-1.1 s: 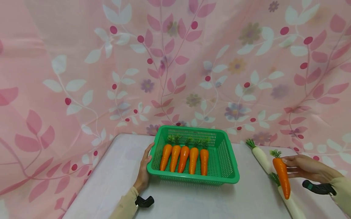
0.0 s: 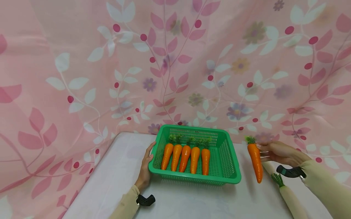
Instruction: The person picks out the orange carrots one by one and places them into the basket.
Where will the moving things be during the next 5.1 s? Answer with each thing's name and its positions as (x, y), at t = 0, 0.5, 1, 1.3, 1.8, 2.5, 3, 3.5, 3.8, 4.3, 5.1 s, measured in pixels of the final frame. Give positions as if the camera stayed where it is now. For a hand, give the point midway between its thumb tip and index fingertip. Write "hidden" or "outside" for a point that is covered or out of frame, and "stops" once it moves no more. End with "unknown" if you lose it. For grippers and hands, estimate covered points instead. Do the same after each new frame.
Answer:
orange carrot with green top: (256, 161) (243, 155) (232, 154) (225, 154) (216, 157) (213, 158) (213, 160) (214, 160) (215, 161) (216, 161) hidden
right hand: (252, 148) (240, 142) (230, 140) (224, 141) (215, 143) (213, 147) stops

